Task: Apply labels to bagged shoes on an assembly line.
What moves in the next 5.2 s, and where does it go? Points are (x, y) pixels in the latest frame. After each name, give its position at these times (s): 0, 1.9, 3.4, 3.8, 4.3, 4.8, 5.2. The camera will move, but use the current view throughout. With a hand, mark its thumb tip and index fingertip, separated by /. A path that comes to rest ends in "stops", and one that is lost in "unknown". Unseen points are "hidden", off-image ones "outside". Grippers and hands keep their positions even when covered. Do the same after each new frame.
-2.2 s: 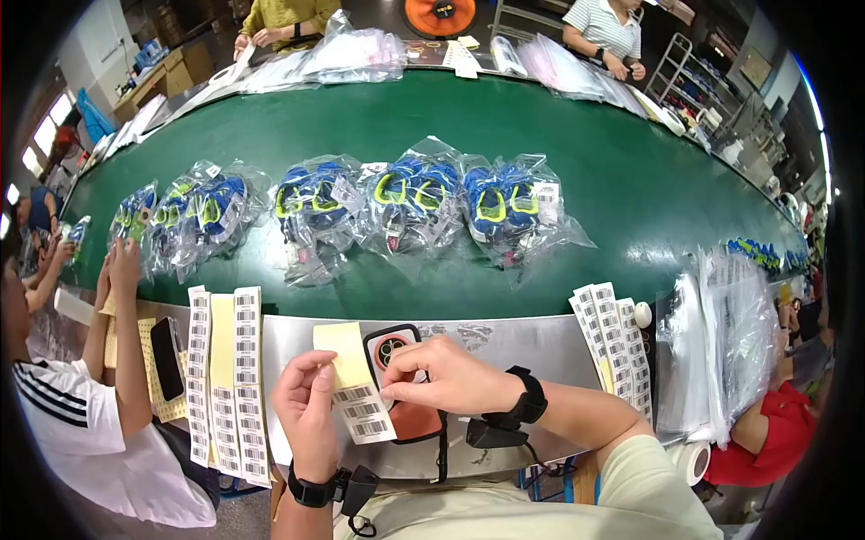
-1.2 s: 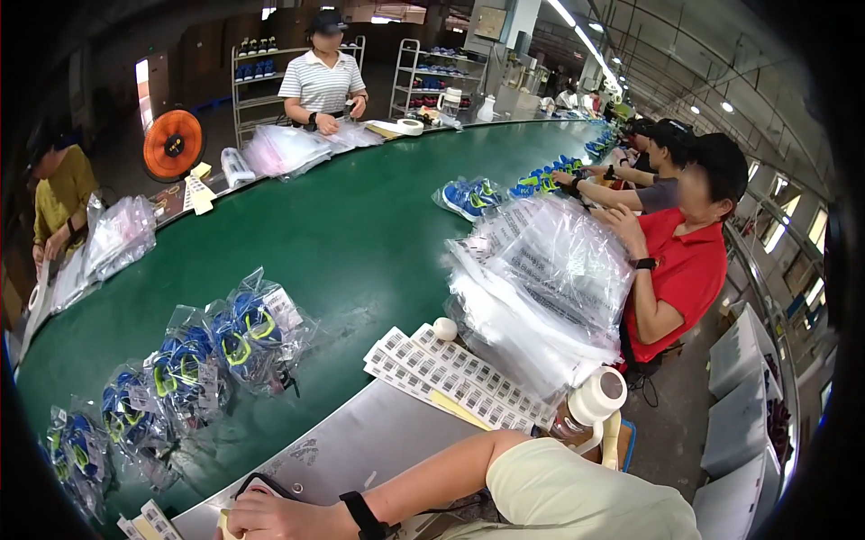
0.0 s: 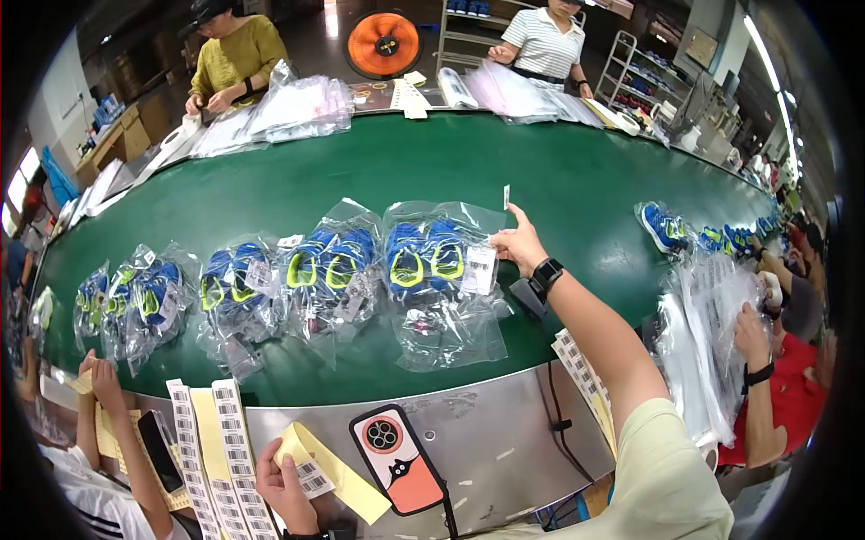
yellow label backing strip: (324, 472) (330, 471) (424, 471) (383, 474) (393, 468) stops
barcode sticker: (507, 197) (445, 217) stops
barcode sticker: hidden hidden (444, 477) (525, 150) (500, 206) (517, 212) (494, 222)
bagged pair of blue shoes: (435, 274) (405, 284) stops
bagged pair of blue shoes: (662, 227) (644, 242) (517, 299) (517, 299) (476, 272) (492, 282) (492, 282)
left hand: (286, 457)/(283, 442) (304, 468)/(305, 457) (430, 467)/(425, 448) (344, 450)/(326, 434) (338, 448)/(334, 435) stops
right hand: (490, 239)/(506, 207) (627, 226)/(627, 225) (444, 457)/(443, 451) (541, 200)/(538, 170) (490, 230)/(503, 208) (524, 205)/(525, 205) (496, 218)/(499, 218)

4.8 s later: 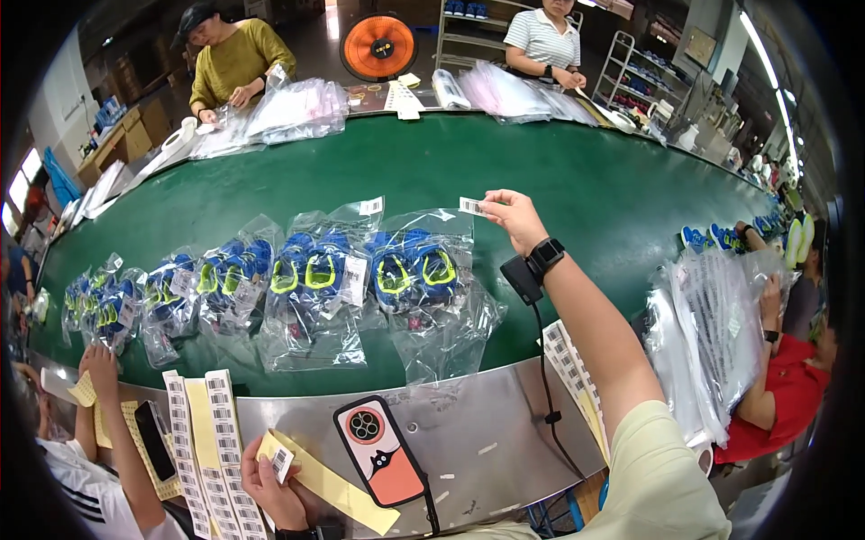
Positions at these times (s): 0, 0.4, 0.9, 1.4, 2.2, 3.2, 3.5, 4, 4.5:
yellow label backing strip: (324, 481) (328, 479) (343, 475) (379, 426) (406, 432) (421, 426) (428, 423) hidden hidden
barcode sticker: (472, 207) (450, 219) stops
barcode sticker: (281, 462) (287, 461) (314, 470) (417, 431) (426, 431) (432, 422) (431, 422) hidden hidden
left hand: (259, 456)/(259, 439) (266, 455)/(264, 439) (289, 451)/(286, 440) (412, 435)/(410, 419) (419, 441)/(418, 427) (427, 433)/(429, 419) (427, 429)/(427, 416) (429, 422)/(424, 409) (425, 423)/(419, 410)
right hand: (485, 200)/(486, 200) (457, 217)/(461, 217) (470, 275)/(470, 260) (428, 430)/(429, 435) (444, 427)/(441, 418) (453, 422)/(450, 414) (453, 424)/(453, 418) stops

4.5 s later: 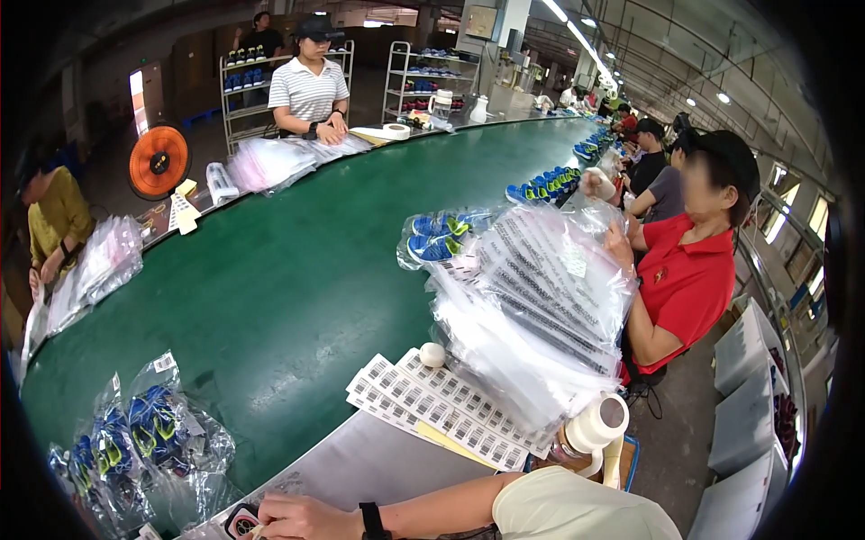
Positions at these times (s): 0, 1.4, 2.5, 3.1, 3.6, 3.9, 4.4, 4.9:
barcode sticker: hidden (324, 206) (195, 377) (227, 299) (221, 337) (216, 347) (215, 358) (182, 396)
bagged pair of blue shoes: (439, 239) (398, 253) (192, 416) (197, 418) (181, 433) stops
right hand: outside (329, 241)/(331, 211) (237, 425)/(207, 375) (238, 345)/(243, 303) (228, 327)/(231, 327) (222, 339)/(224, 342) (227, 357)/(237, 339) (334, 452)/(335, 448)

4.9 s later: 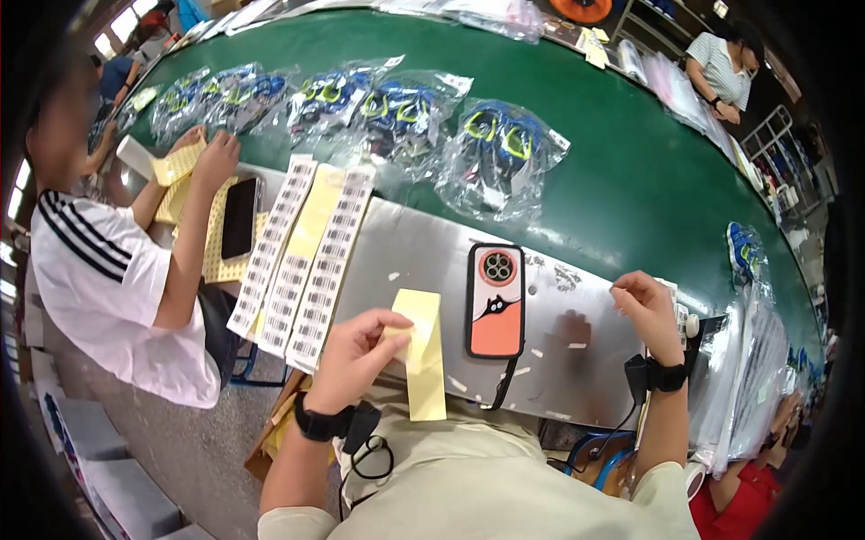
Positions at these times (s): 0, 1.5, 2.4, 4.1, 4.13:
thick stack of barcode strips: hidden (728, 369) (728, 369) (707, 373) (708, 373)
thin pile of barcode strips: hidden (651, 331) (646, 345) (648, 361) (648, 361)
left hand: (398, 338)/(403, 326) (623, 387)/(624, 373) (638, 293)/(630, 303) (623, 339)/(627, 338) (623, 339)/(627, 338)
right hand: (616, 293)/(614, 292) (646, 377)/(661, 361) (640, 363)/(660, 348) (661, 374)/(679, 365) (662, 373)/(681, 364)

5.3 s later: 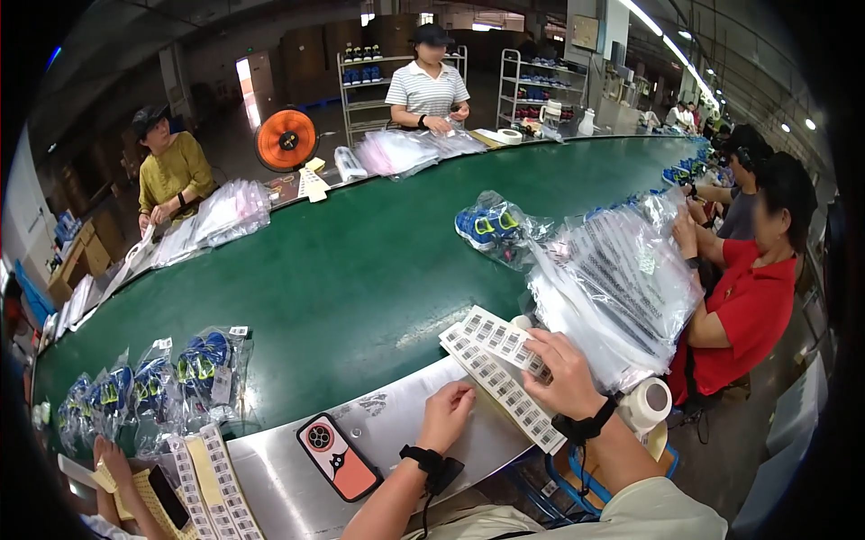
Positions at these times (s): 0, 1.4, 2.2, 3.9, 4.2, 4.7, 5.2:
thick stack of barcode strips: (520, 351) (425, 404) (439, 400) stops
left hand: (470, 393)/(474, 390) (438, 391)/(427, 376) (439, 393)/(431, 379) (442, 393)/(434, 382) (443, 394)/(435, 382) (444, 396)/(434, 382) (434, 394)/(423, 382)
right hand: (530, 373)/(532, 345) (456, 408)/(449, 385) stops

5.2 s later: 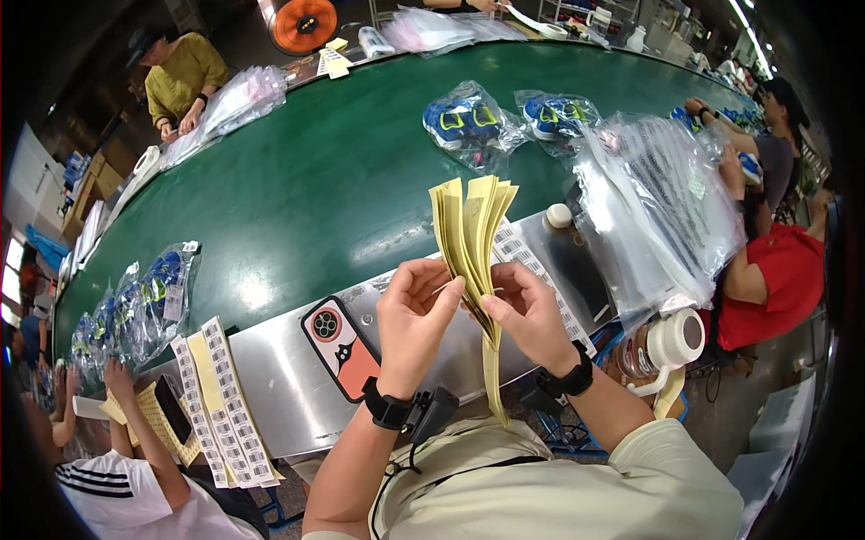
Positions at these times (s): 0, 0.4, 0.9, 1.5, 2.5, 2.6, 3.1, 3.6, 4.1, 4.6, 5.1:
thick stack of barcode strips: (480, 290) (495, 274) (454, 288) (431, 307) (589, 205) (589, 199) (587, 204) (565, 255) (560, 263) (564, 269) (564, 269)
single barcode label strip: hidden (436, 255) (422, 249) (266, 255) (245, 331) (232, 338) (265, 352) (259, 364) (266, 362) (248, 373) (253, 390)
left hand: (457, 284)/(446, 267) (443, 261)/(432, 248) (438, 270)/(424, 253) (213, 254)/(229, 229) (198, 350)/(212, 339) (198, 349)/(212, 336) (220, 350)/(230, 333) (215, 357)/(227, 340) (218, 361)/(228, 342) (229, 357)/(234, 347) (250, 389)/(248, 394)
right hand: (487, 301)/(482, 280) (498, 267)/(494, 248) (453, 301)/(453, 262) (442, 334)/(429, 296) (599, 204)/(593, 188) (598, 203)/(593, 187) (591, 210)/(590, 192) (560, 255)/(563, 242) (547, 276)/(550, 254) (398, 255)/(396, 253) (403, 227)/(394, 230)

